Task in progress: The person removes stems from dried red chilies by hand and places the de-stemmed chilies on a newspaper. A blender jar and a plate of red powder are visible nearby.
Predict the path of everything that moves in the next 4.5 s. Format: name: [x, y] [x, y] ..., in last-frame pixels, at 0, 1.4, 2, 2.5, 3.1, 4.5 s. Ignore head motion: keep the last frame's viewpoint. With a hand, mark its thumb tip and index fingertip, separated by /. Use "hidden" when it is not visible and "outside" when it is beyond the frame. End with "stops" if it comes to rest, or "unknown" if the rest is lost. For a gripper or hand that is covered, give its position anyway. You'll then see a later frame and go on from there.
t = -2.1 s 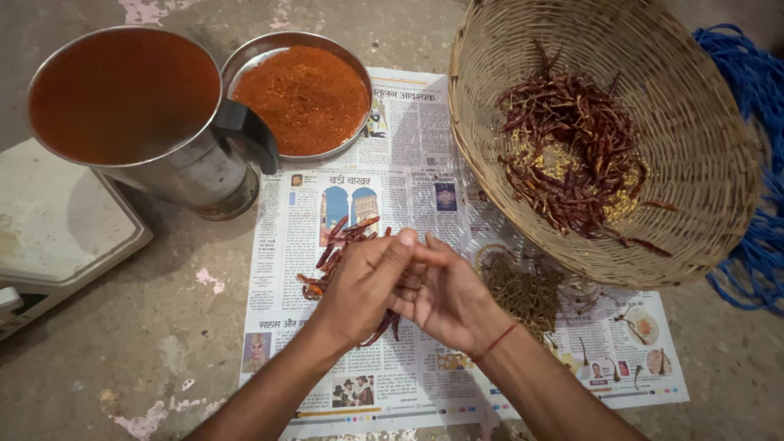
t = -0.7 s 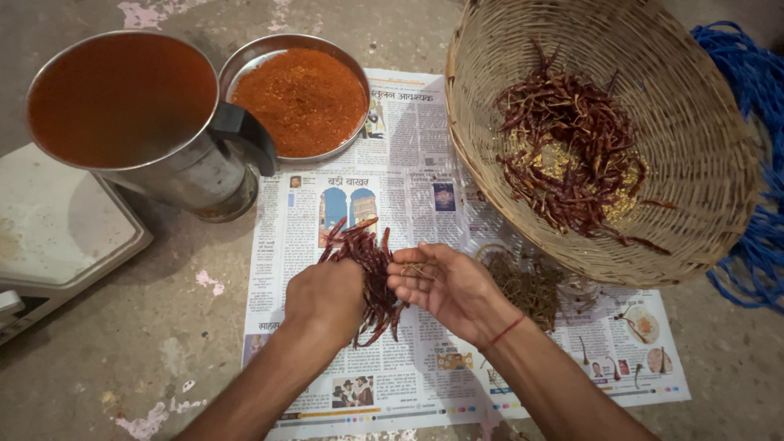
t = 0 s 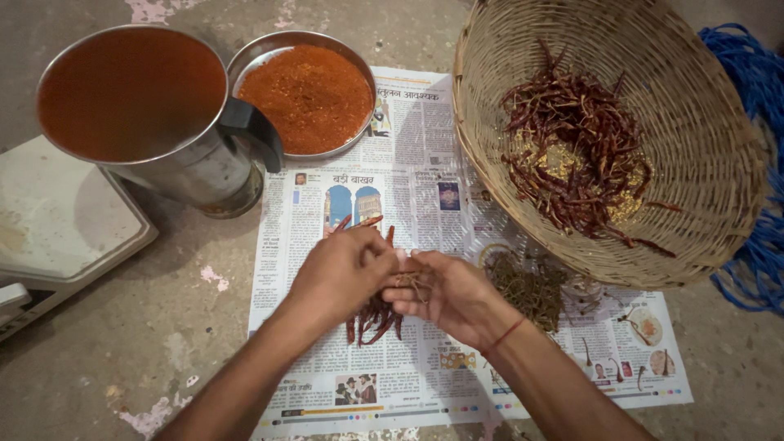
dried red chili: hidden hidden hidden [572, 199] [421, 237] [397, 259]
left hand: [397, 258]/[388, 261] [368, 221]/[364, 231] [379, 227]/[376, 238] [373, 228]/[372, 235] [375, 215]/[413, 235] [380, 244]/[393, 241]
right hand: [420, 253]/[399, 268] [534, 177]/[531, 175] [548, 211]/[542, 203] [585, 183]/[577, 185] [417, 249]/[405, 236] [418, 272]/[416, 271]

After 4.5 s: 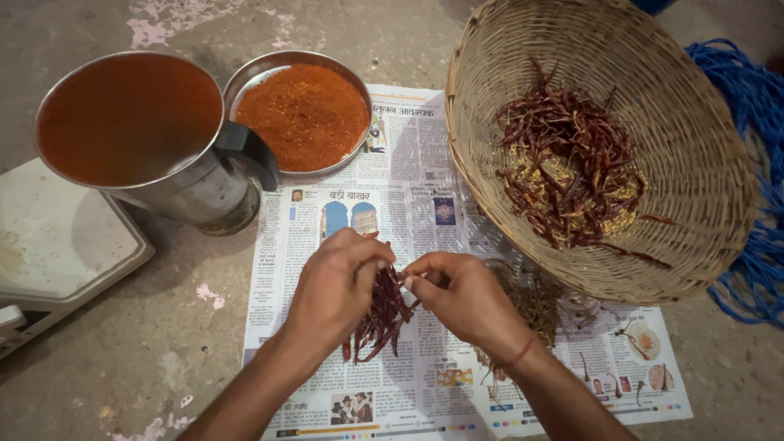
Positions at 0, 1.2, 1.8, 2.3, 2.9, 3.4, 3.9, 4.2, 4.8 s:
small bunch of dried red chilies: hidden hidden hidden [553, 219] [549, 175] [429, 287] [406, 287] [406, 279] [401, 276]
left hand: [377, 260]/[389, 257] [366, 249]/[380, 241] [370, 256]/[385, 250] [372, 257]/[388, 249] [371, 258]/[386, 251] [391, 280]/[410, 269] [391, 287]/[410, 268] [372, 277]/[391, 262] [368, 268]/[381, 259]
right hand: [414, 287]/[413, 286] [548, 226]/[550, 210] [543, 232]/[539, 218] [542, 236]/[546, 225] [559, 205]/[562, 194] [425, 281]/[422, 275] [425, 283]/[411, 277] [423, 278]/[410, 276] [422, 275]/[413, 270]

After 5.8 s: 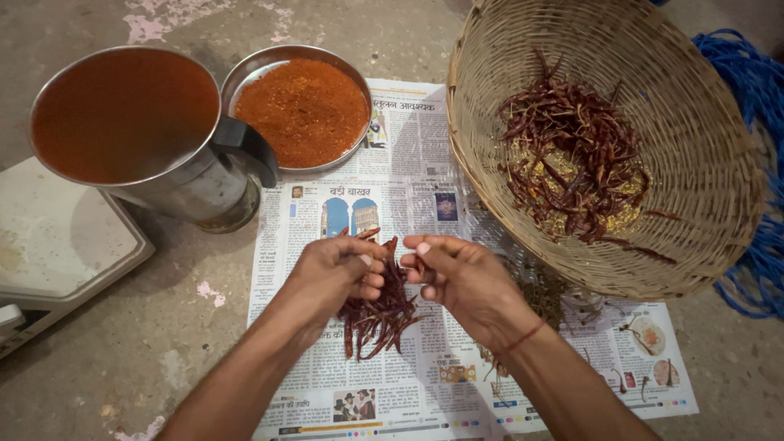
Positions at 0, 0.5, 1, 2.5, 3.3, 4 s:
small bunch of dried red chilies: [385, 267] [379, 272] [377, 278] [374, 275] [352, 263] hidden
left hand: [367, 259]/[384, 256] [360, 262]/[372, 258] [368, 264]/[373, 261] [354, 251]/[370, 259] [341, 240]/[355, 244] [358, 251]/[370, 260]
right hand: [425, 247]/[406, 248] [404, 280]/[384, 271] [400, 283]/[384, 274] [406, 279]/[394, 270] [389, 298]/[371, 276] [390, 309]/[385, 307]

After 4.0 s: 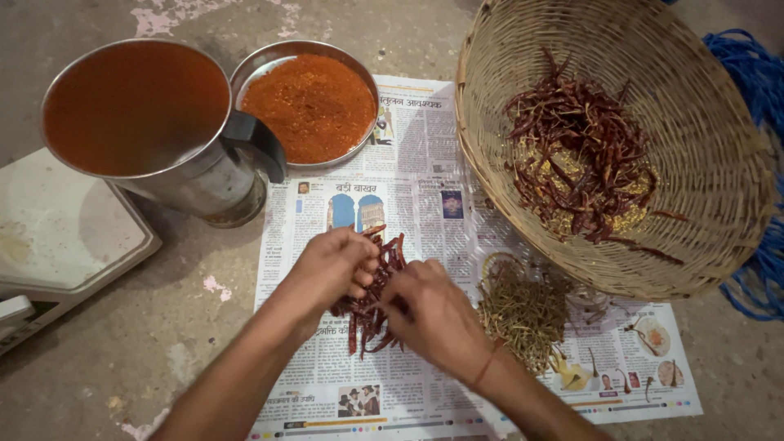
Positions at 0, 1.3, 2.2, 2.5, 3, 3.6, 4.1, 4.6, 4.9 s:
left hand: [364, 247]/[376, 256] [367, 249]/[361, 251] [365, 283]/[353, 272] [357, 265]/[353, 258] [383, 251]/[384, 257] [400, 248]/[424, 278] [344, 213]/[373, 231] [333, 214]/[356, 229] [335, 209]/[357, 231]
right hand: [396, 306]/[390, 303] [414, 288]/[400, 280] [406, 326]/[368, 325] [413, 309]/[379, 304] [417, 291]/[397, 271] [413, 307]/[377, 253] [417, 285]/[399, 282] [482, 295]/[500, 310] [445, 315]/[446, 318]

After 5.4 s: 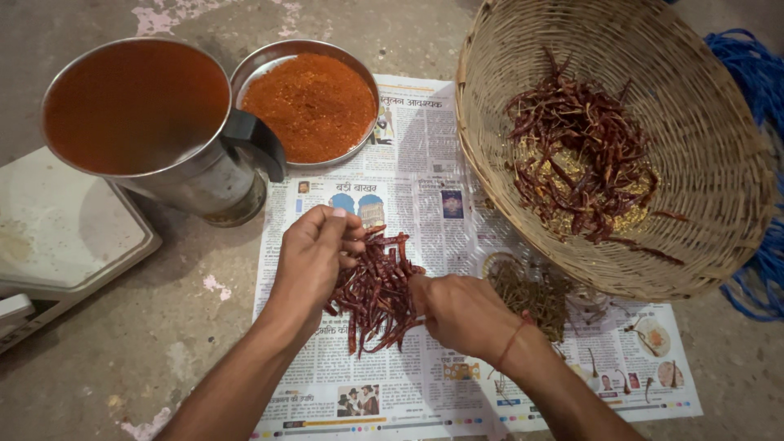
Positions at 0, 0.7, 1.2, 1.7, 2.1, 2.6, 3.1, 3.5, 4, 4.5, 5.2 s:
dried red chili: [410, 323] [416, 306] [406, 282] [403, 281] [399, 277] hidden hidden hidden hidden hidden hidden
handful of dried chilies with pale stems: hidden hidden hidden hidden hidden hidden hidden hidden hidden [524, 185] [580, 183]
left hand: [341, 213]/[358, 229] [373, 231]/[380, 240] [401, 288]/[395, 284] [402, 280]/[400, 285] [402, 270]/[399, 276] [374, 227]/[377, 248] [357, 240]/[348, 240] [358, 251]/[351, 244] [365, 247]/[362, 237] [367, 251]/[368, 243] [384, 242]/[396, 244]
right hand: [443, 310]/[431, 312] [429, 313]/[434, 323] [415, 290]/[416, 282] [410, 290]/[412, 285] [413, 280]/[413, 281] [487, 290]/[478, 303] [448, 286]/[434, 271] [477, 205]/[467, 201] [527, 189]/[547, 163] [520, 188]/[518, 176] [591, 155]/[588, 160]

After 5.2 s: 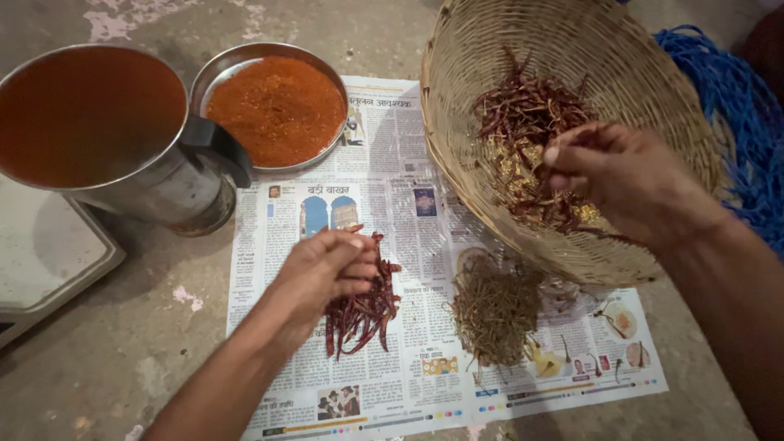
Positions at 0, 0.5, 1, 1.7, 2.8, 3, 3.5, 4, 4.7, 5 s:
handful of dried chilies with pale stems: [545, 179] [378, 282] [358, 275] [363, 282] [361, 273] [359, 270] [361, 275] [365, 269] stops
left hand: [359, 246]/[372, 247] [370, 261]/[389, 277] [350, 255]/[375, 263] [380, 269]/[380, 268] [364, 256]/[374, 255] [372, 262]/[376, 258] [356, 248]/[374, 256] [379, 283]/[378, 253] [381, 268]/[381, 258] [383, 273]/[379, 259]
right hand: [554, 151]/[551, 156] [396, 279]/[388, 273] [392, 276]/[382, 262] [394, 278]/[391, 270] [388, 277]/[383, 246] [389, 282]/[379, 256] [416, 265]/[413, 264] [384, 287]/[383, 277] [400, 273]/[397, 266] [394, 274]/[391, 265]

